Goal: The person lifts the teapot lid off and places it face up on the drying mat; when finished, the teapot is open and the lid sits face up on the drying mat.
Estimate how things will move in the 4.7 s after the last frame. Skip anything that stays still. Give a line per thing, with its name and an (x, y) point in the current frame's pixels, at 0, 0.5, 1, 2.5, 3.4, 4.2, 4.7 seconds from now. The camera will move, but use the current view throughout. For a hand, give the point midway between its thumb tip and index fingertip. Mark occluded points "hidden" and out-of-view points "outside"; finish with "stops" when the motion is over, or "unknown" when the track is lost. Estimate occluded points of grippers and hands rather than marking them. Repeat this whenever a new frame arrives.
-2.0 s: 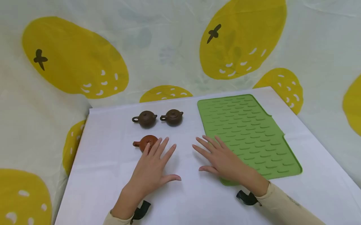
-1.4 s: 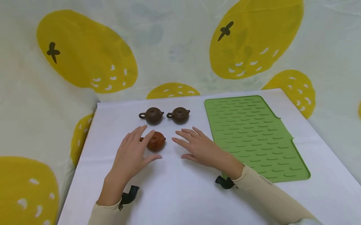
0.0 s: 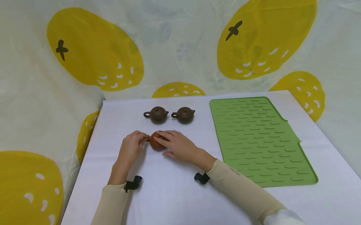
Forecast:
reddish clay teapot lid: (157, 137) (157, 137) (156, 134) (236, 160) (239, 163) stops
right hand: (162, 147) (161, 145) (160, 143) (239, 161) (242, 161) (242, 159) (243, 158)

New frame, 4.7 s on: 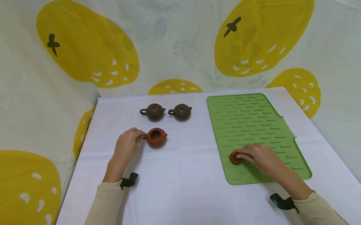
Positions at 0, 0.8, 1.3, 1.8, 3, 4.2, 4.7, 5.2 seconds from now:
left hand: (147, 136) (148, 135) (151, 127) (168, 116) (177, 108) stops
right hand: (240, 155) (238, 147) (221, 133) (202, 121) (185, 115) (184, 112) (184, 111) (186, 108)

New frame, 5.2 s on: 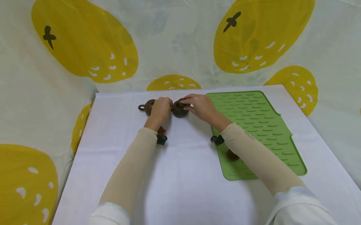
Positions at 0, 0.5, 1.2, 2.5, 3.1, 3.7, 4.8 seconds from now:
small dark brown teapot lid: (183, 102) (191, 104) (218, 106) (227, 138) stops
right hand: (185, 105) (194, 106) (220, 108) (232, 136) (231, 134) (232, 134) (234, 133)

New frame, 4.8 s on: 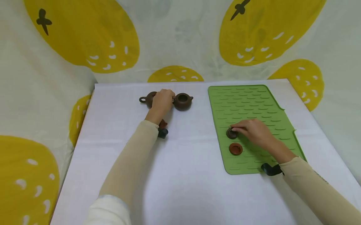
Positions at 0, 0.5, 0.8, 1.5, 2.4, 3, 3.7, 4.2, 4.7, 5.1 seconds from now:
left hand: (176, 99) (177, 99) (177, 100) (177, 101) (178, 102) (177, 102) (177, 100) (172, 92) (153, 92) (147, 96)
right hand: (237, 128) (238, 130) (240, 130) (241, 131) (241, 133) (242, 133) (241, 130) (226, 115) (189, 106) (166, 108)

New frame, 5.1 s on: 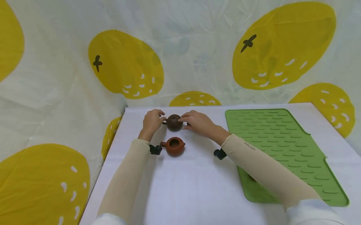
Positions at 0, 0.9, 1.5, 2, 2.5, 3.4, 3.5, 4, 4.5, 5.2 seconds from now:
wide dark brown teapot lid: (174, 119) (173, 118) (173, 118) (173, 118) (173, 117) (173, 109) (175, 108) (190, 106) (221, 116) (242, 132)
right hand: (185, 126) (176, 123) (176, 122) (176, 122) (176, 121) (176, 113) (178, 111) (194, 110) (225, 119) (246, 134)

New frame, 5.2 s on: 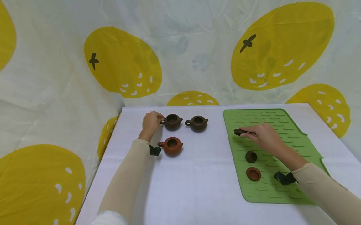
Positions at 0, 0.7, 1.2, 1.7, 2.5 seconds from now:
wide dark brown teapot lid: (241, 132) (244, 141) stops

